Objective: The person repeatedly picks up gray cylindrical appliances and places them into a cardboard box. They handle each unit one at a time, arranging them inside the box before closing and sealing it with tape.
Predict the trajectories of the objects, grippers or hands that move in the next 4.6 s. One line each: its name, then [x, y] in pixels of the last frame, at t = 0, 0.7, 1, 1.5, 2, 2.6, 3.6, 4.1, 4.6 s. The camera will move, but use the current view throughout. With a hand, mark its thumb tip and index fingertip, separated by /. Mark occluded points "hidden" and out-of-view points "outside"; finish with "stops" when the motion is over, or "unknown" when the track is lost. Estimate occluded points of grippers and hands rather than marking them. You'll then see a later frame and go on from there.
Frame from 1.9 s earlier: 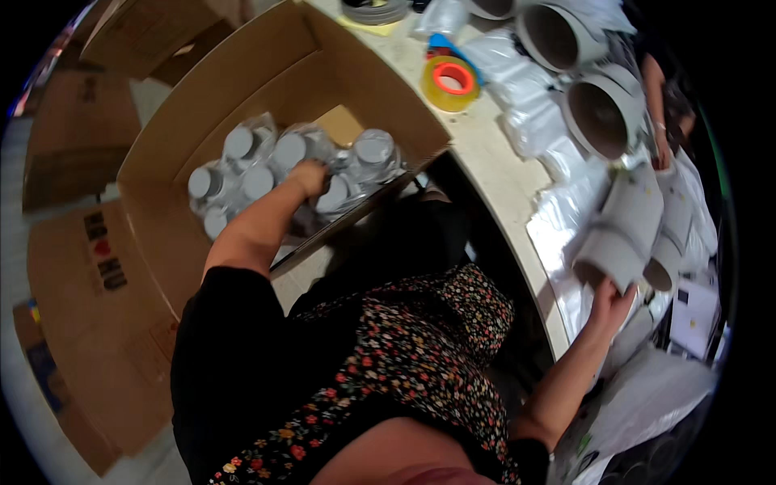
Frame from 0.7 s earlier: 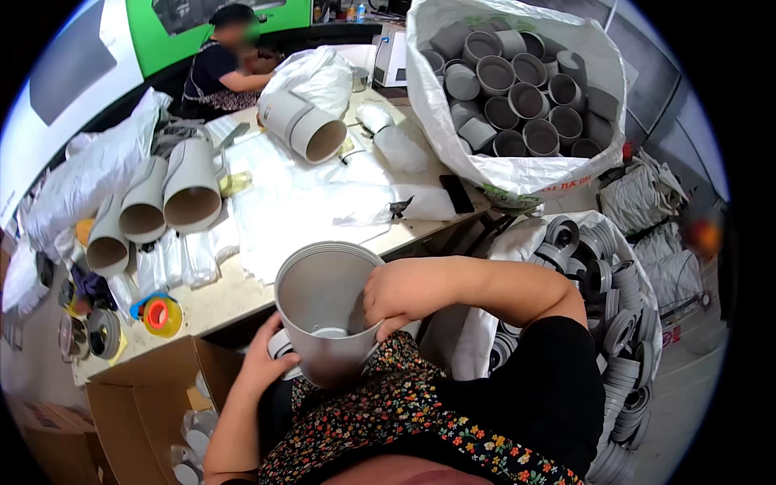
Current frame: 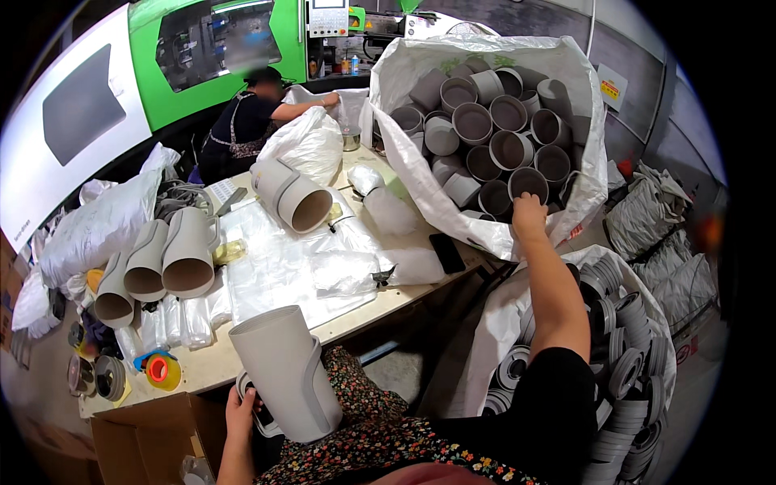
gray thermos shell with handle: [286, 372] [282, 384] [278, 378] [274, 373] [289, 371] [288, 383] [332, 357] [327, 361] [323, 360]
gray plastic cup cap: [527, 186] [302, 431] [322, 426] [312, 417] [346, 390] [321, 438] hidden hidden hidden
black round plug: hidden hidden hidden hidden hidden hidden [483, 419] [490, 418] [472, 399]
left hand: [252, 389]/[252, 384] [289, 427]/[289, 399] [313, 428]/[311, 398] [293, 397]/[292, 375] [268, 372]/[267, 370] [277, 386]/[269, 375] [283, 393]/[273, 373] [281, 401]/[271, 380] [278, 395]/[271, 378]
right hand: [520, 208]/[519, 206] [347, 436]/[337, 431] [386, 413]/[380, 406] [363, 378]/[352, 337] [390, 371]/[396, 330] [385, 378]/[379, 364] [517, 401]/[516, 399] [496, 419]/[491, 416] [479, 421]/[481, 407]

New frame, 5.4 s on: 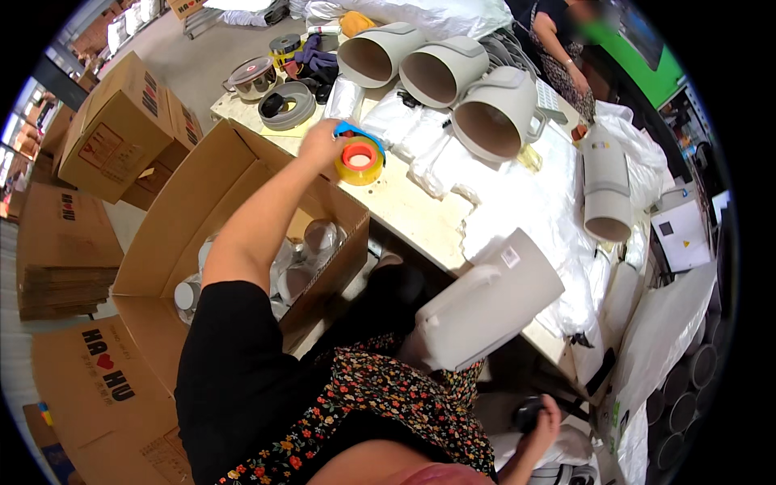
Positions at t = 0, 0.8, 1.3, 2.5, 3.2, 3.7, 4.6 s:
black round plug: [529, 415] [520, 406] [513, 399] [484, 361] [489, 354] [494, 366] [493, 371]
gray threaded base ring: [287, 105] [296, 86] [350, 75] [488, 362] [495, 350] [496, 361] [498, 363]
left hand: [347, 143]/[343, 128] [270, 93]/[274, 95] [310, 103]/[323, 104] [482, 383]/[486, 336] [478, 381]/[491, 326] [480, 391]/[489, 337] [475, 403]/[490, 341]
right hand: [540, 415]/[542, 403] [488, 398]/[480, 379] [537, 401]/[532, 376] [464, 383]/[500, 366] [470, 380]/[513, 358] [481, 385]/[518, 360] [477, 385]/[517, 365]

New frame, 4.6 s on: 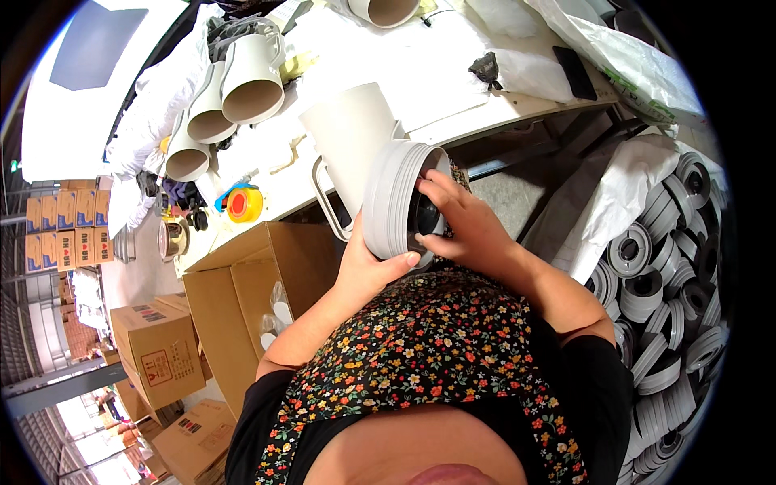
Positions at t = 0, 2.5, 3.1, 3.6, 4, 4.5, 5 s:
gray thermos shell with handle: [354, 145] [354, 145] [362, 175] [443, 208] [418, 202] [398, 185] [347, 211]
black round plug: [426, 209] [366, 212] [477, 167] [497, 143] [517, 118] [496, 122] [478, 127]
gray threaded base ring: [407, 202] [356, 213] [480, 166] [550, 149] [508, 130] [449, 93] [472, 139]
left hand: [418, 255]/[387, 197] [378, 254]/[346, 198] [351, 198]/[306, 170] [387, 253]/[386, 213] [390, 222]/[384, 185] [426, 264]/[424, 238] [339, 198]/[365, 158]
right hand: [429, 234]/[421, 184] [710, 345]/[714, 315] [549, 178]/[505, 151] [545, 164]/[547, 134] [521, 185]/[512, 132] [479, 75]/[463, 90] [495, 81]/[511, 124]

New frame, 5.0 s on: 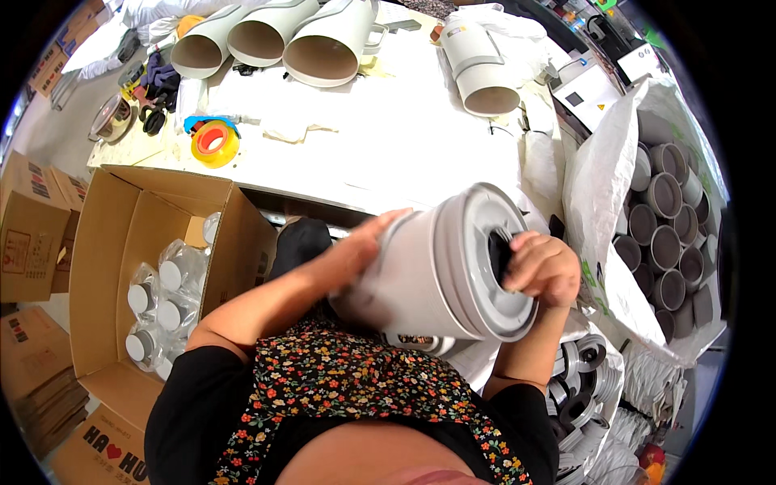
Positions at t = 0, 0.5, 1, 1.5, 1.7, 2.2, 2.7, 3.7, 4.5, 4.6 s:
gray thermos shell with handle: [418, 273] [427, 253] [426, 316] [426, 310] [426, 310] [426, 310] [426, 310] [206, 273] [191, 263] [202, 265]
gray plastic cup cap: hidden hidden hidden [343, 299] [343, 299] [343, 299] [343, 299] [213, 353] hidden hidden
black round plug: [500, 256] [508, 250] [526, 296] [489, 294] [489, 294] [489, 294] [489, 294] hidden hidden hidden
gray threaded base ring: [489, 261] [498, 252] [514, 295] [482, 295] [482, 295] [482, 295] [482, 295] [248, 151] hidden hidden
clear plastic bag: hidden [398, 157] [419, 163] [400, 178] [407, 174] [429, 168] [470, 184] [258, 245] [192, 265] [202, 267]
left hand: [362, 229]/[393, 205] [364, 268]/[381, 237] [376, 276]/[390, 253] [393, 169]/[395, 169] [399, 161]/[405, 161] [405, 152]/[407, 152] [415, 200]/[418, 192] [205, 240]/[193, 213] [188, 260]/[185, 261] [194, 262]/[191, 262]
right hand: [576, 274]/[549, 291] [425, 172]/[425, 170] [429, 186]/[427, 184] [424, 200]/[426, 187] [431, 168]/[427, 166] [448, 159]/[440, 160] [561, 248]/[548, 256] [332, 321]/[316, 302] [380, 284]/[378, 277] [397, 265]/[398, 258]

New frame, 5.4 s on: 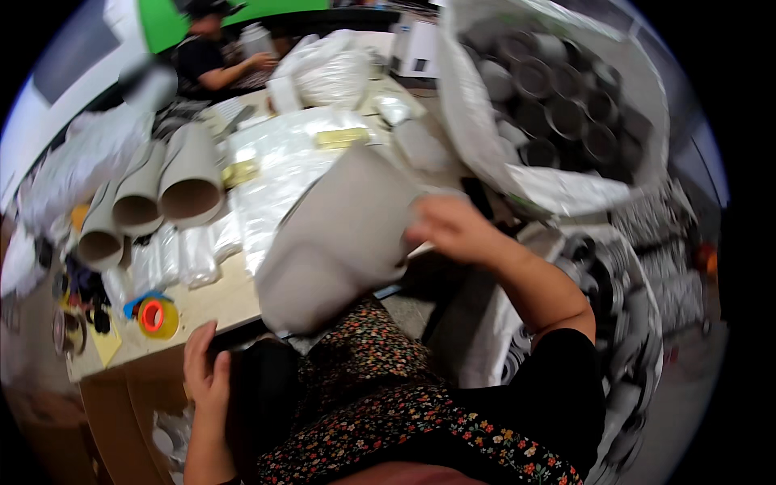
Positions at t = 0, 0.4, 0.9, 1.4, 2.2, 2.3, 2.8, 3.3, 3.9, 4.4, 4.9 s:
gray thermos shell with handle: [339, 240] [318, 318] [259, 324] [302, 303] [324, 295] [332, 289] [352, 316] [400, 327] [388, 326] [366, 325] [355, 326]
gray plastic cup cap: hidden [547, 120] [468, 236] [327, 395] [327, 388] [333, 387] hidden hidden hidden [320, 415] [320, 412]
gray threaded base ring: hidden hidden hidden hidden [550, 350] [573, 332] [450, 376] [451, 270] [436, 263] [406, 246] [390, 249]
left hand: [225, 355]/[213, 329] [287, 348]/[282, 341] [213, 344]/[229, 345] [264, 324]/[260, 309] [284, 306]/[279, 299] [282, 306]/[278, 299] [299, 367]/[290, 343] [351, 378]/[346, 339] [369, 402]/[364, 370] [347, 374]/[337, 355] [328, 352]/[326, 344]
right hand: [410, 232]/[413, 226] [530, 145]/[528, 139] [502, 260]/[495, 210] [496, 321]/[499, 311] [577, 347]/[578, 350] [578, 327]/[577, 330] [471, 363]/[458, 341] [465, 311]/[479, 269] [454, 296]/[453, 260] [430, 264]/[419, 236] [415, 268]/[406, 242]

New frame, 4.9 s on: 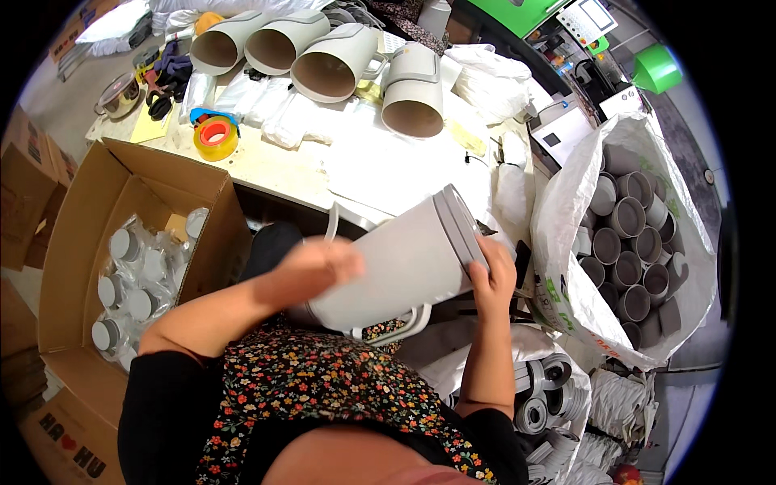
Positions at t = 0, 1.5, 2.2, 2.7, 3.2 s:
gray thermos shell with handle: [388, 267] [392, 292] [386, 248] [332, 204] [131, 241]
gray plastic cup cap: [301, 313] [318, 298] [317, 300] [228, 321] [141, 338]
gray threaded base ring: [463, 233] [464, 292] [444, 201] [371, 138] [138, 167]
clear plastic bag: [394, 170] [433, 209] [396, 220] [329, 201] [136, 241]
left hand: [354, 267]/[352, 262] [410, 222]/[403, 221] [308, 267]/[310, 252] [346, 266]/[350, 223] [104, 270]/[90, 254]
right hand: [473, 259]/[476, 238] [475, 231]/[461, 230] [346, 331]/[347, 321] [296, 312]/[293, 309] [349, 256]/[345, 250]

